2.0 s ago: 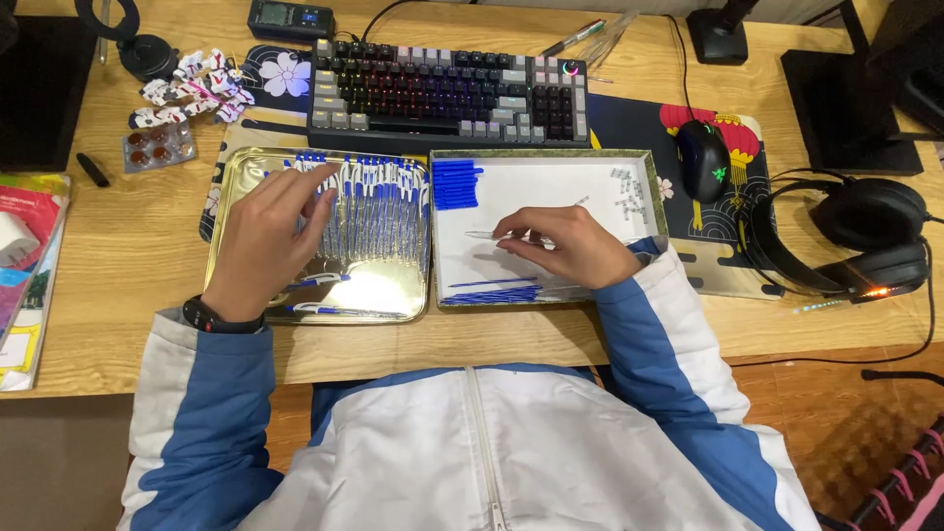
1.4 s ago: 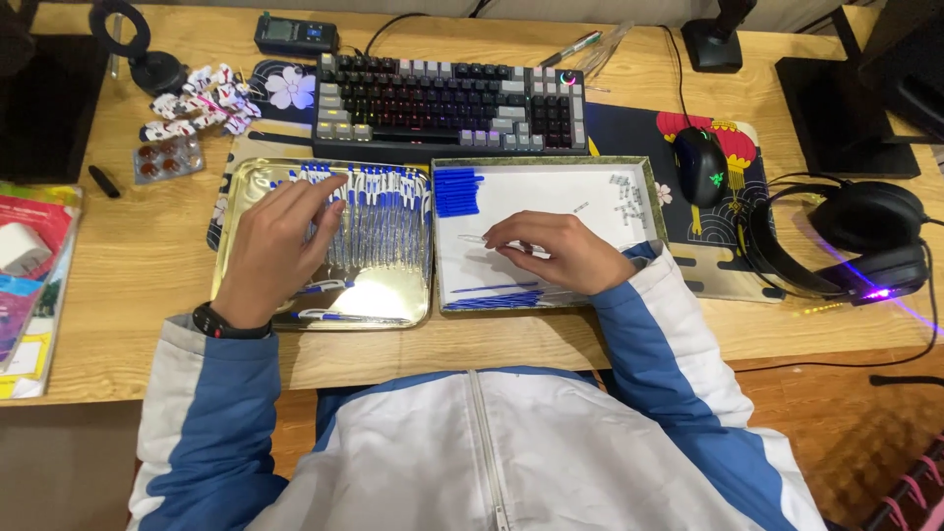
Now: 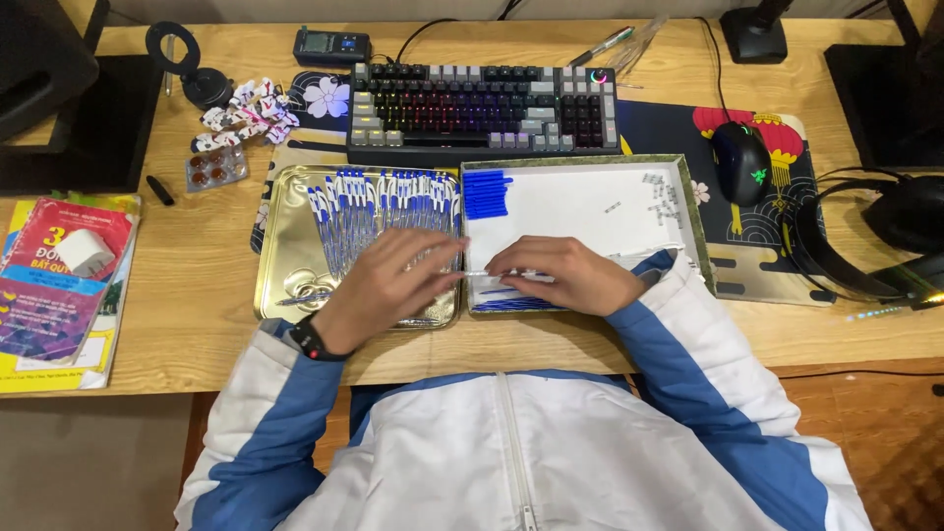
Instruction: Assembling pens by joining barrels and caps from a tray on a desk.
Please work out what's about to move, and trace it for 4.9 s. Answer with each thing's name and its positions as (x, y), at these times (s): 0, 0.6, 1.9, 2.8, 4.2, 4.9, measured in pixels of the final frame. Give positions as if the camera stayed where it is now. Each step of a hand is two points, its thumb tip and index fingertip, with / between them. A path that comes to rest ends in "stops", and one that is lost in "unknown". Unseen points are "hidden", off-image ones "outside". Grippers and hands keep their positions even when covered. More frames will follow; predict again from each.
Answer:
clear pen barrel with white clip: (494, 274) (495, 250) (473, 179) (515, 201) (515, 212) (508, 207)
left hand: (455, 275)/(469, 246) (456, 264)/(461, 250) (464, 170)/(471, 176) (472, 218)/(478, 207) stops
right hand: (504, 280)/(487, 275) (523, 244)/(497, 238) (659, 205)/(654, 188) (652, 206)/(654, 203) (572, 206)/(569, 199) (571, 210)/(565, 202)

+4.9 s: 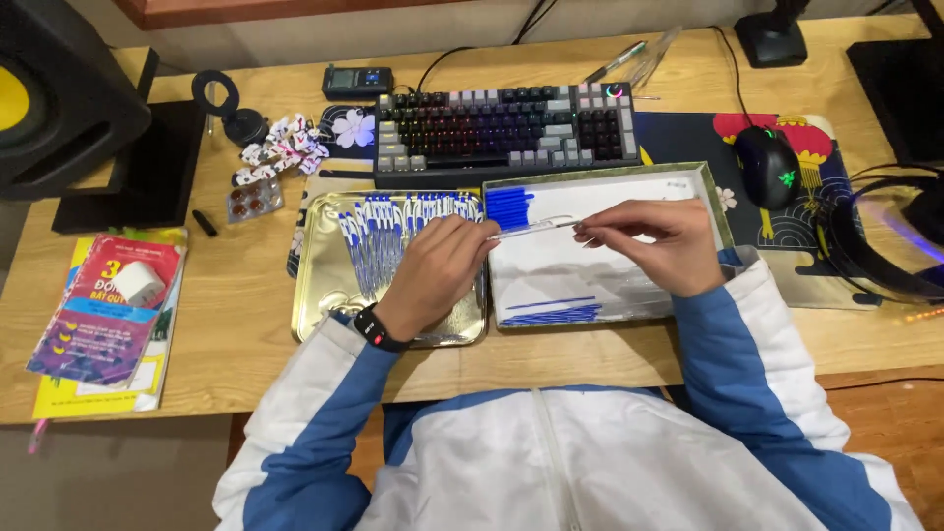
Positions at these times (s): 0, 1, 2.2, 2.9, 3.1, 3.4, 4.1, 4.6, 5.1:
clear pen barrel with white clip: (528, 229) (505, 227) (514, 221) (521, 225) (524, 229) stops
thin blue ink refill: (549, 302) (547, 305) (642, 227) (646, 216) (639, 221) (556, 237) (522, 232) stops
blue pen plunger cap: hidden (512, 233) (512, 233) (512, 233) hidden hidden hidden (529, 247) (564, 259)
right hand: (590, 228)/(584, 221) (547, 306)/(536, 285) (624, 229)/(625, 228) (638, 216)/(626, 217) (621, 222)/(614, 222) (562, 269)/(552, 204) (536, 296)/(517, 256) (536, 279)/(529, 240) (556, 268)/(570, 254)

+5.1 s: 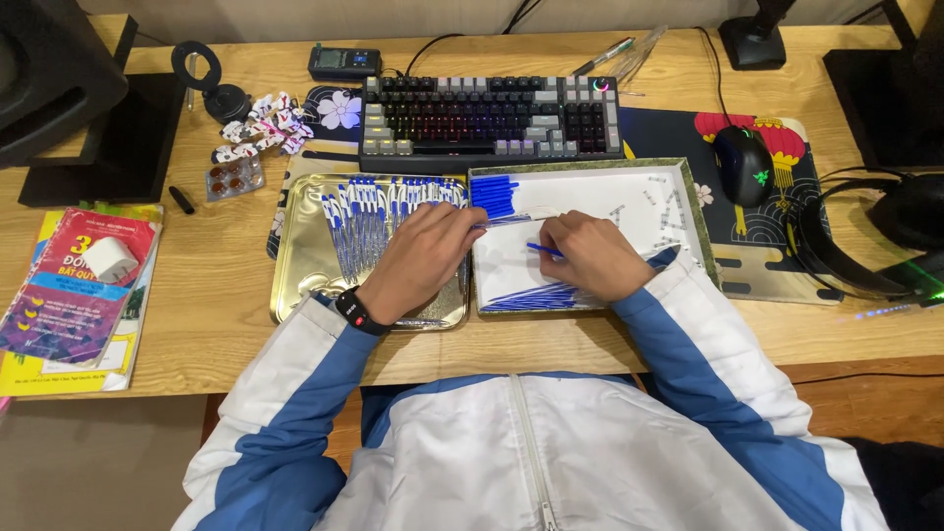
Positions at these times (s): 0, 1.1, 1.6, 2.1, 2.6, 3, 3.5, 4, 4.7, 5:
clear pen barrel with white clip: (509, 220) (509, 213) (509, 215) (508, 212) (509, 211) (509, 209) (510, 214) (511, 216) (513, 232) (515, 240)
thin blue ink refill: (506, 220) (506, 214) (506, 215) (505, 212) (506, 211) (506, 209) (507, 214) (508, 216) (511, 232) (512, 240)
blue pen plunger cap: (546, 249) (588, 197) (585, 202) (583, 200) (582, 199) (582, 198) (577, 210) (570, 212) (563, 239) (550, 247)
left hand: (482, 234)/(491, 215) (478, 229)/(486, 212) (478, 228)/(486, 213) (474, 225)/(481, 211) (474, 226)/(481, 210) (473, 223)/(480, 207) (475, 225)/(482, 211) (475, 229)/(482, 215) (478, 234)/(485, 230) (479, 239)/(486, 238)
right hand: (537, 258)/(552, 244) (588, 198)/(581, 193) (587, 202)/(580, 198) (584, 197)/(575, 193) (587, 195)/(578, 191) (584, 194)/(577, 190) (577, 207)/(565, 208) (564, 215)/(551, 208) (585, 238)/(523, 225) (560, 256)/(531, 241)

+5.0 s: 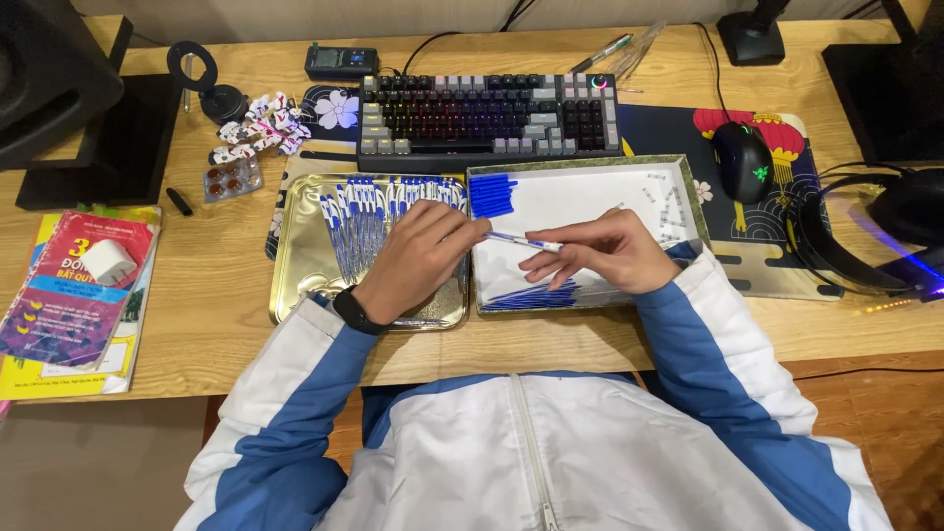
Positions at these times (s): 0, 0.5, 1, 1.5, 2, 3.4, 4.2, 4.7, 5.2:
clear pen barrel with white clip: (513, 239) (522, 247) (520, 245) (513, 244) (518, 234) (337, 217) hidden hidden hidden
left hand: (478, 238)/(485, 237) (485, 246)/(501, 234) (483, 250)/(504, 231) (480, 247)/(496, 230) (485, 246)/(492, 236) (363, 230)/(341, 228) (341, 218)/(330, 235) stops
right hand: (559, 255)/(530, 240) (539, 265)/(528, 241) (537, 256)/(520, 240) (551, 253)/(520, 237) (537, 244)/(518, 225) (545, 242)/(527, 186) (531, 262)/(529, 257) (594, 219)/(588, 206) (593, 217)/(592, 187)

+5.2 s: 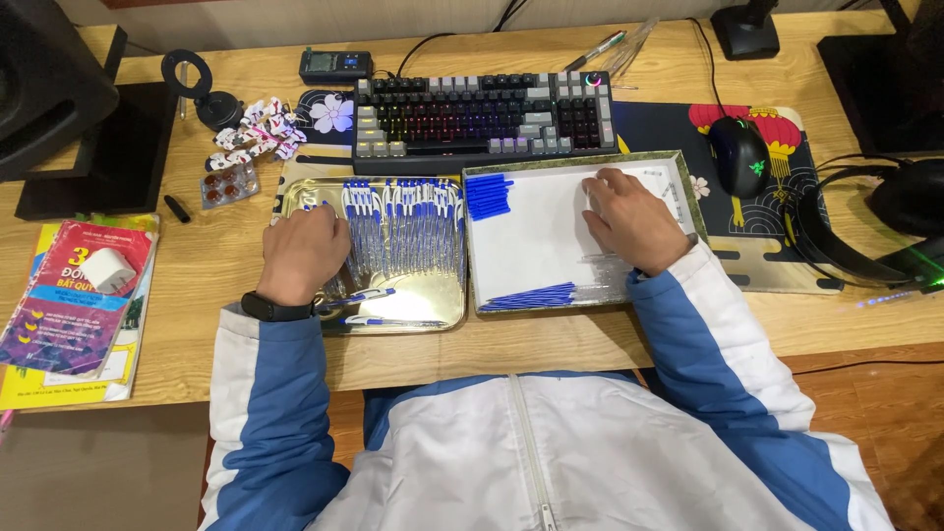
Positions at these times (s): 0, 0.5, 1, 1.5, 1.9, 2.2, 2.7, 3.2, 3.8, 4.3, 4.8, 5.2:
clear pen barrel with white clip: hidden hidden hidden hidden hidden hidden (624, 263) (625, 225) (598, 243) (552, 245) (507, 272) (506, 278)
left hand: (339, 224)/(330, 242) (340, 223)/(331, 241) (341, 222)/(333, 243) (346, 219)/(334, 242) (348, 219)/(335, 238) (349, 219)/(335, 237) (350, 220)/(337, 238) (352, 217)/(337, 234) (356, 207)/(354, 214) (416, 229)/(430, 223) (471, 278)/(481, 257) (482, 285)/(488, 269)
right hand: (589, 215)/(588, 186) (546, 253)/(539, 247) (540, 305)/(532, 300) (592, 240)/(585, 220) (612, 260)/(607, 242) (608, 271)/(602, 253) (608, 270)/(598, 255) (602, 232)/(591, 213) (579, 248)/(569, 241) (539, 257)/(525, 249) (522, 281)/(515, 274) (513, 290)/(511, 283)

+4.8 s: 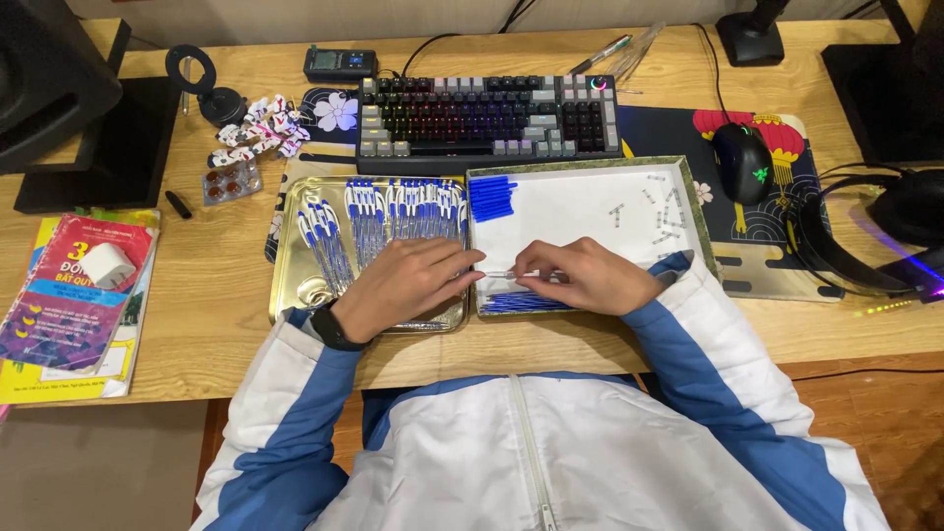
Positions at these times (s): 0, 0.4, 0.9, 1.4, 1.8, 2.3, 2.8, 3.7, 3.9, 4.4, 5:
clear pen barrel with white clip: (510, 274) (510, 280) (513, 266) (511, 239) stops
small metal spring: (617, 220) (617, 220) (617, 220) (617, 220) hidden hidden hidden hidden (607, 213) (555, 219) (560, 221)
left hand: (475, 279)/(485, 259) (485, 286)/(492, 271) (480, 270)/(482, 260) (467, 256)/(472, 246) stops
right hand: (525, 284)/(519, 276) (516, 292)/(515, 286) (527, 290)/(521, 269) (517, 285)/(509, 267) (547, 242)/(543, 223) (604, 228)/(603, 206) (608, 232)/(601, 218) (597, 242)/(605, 237) (602, 216)/(600, 210) (568, 217)/(554, 208) (570, 220)/(560, 213)

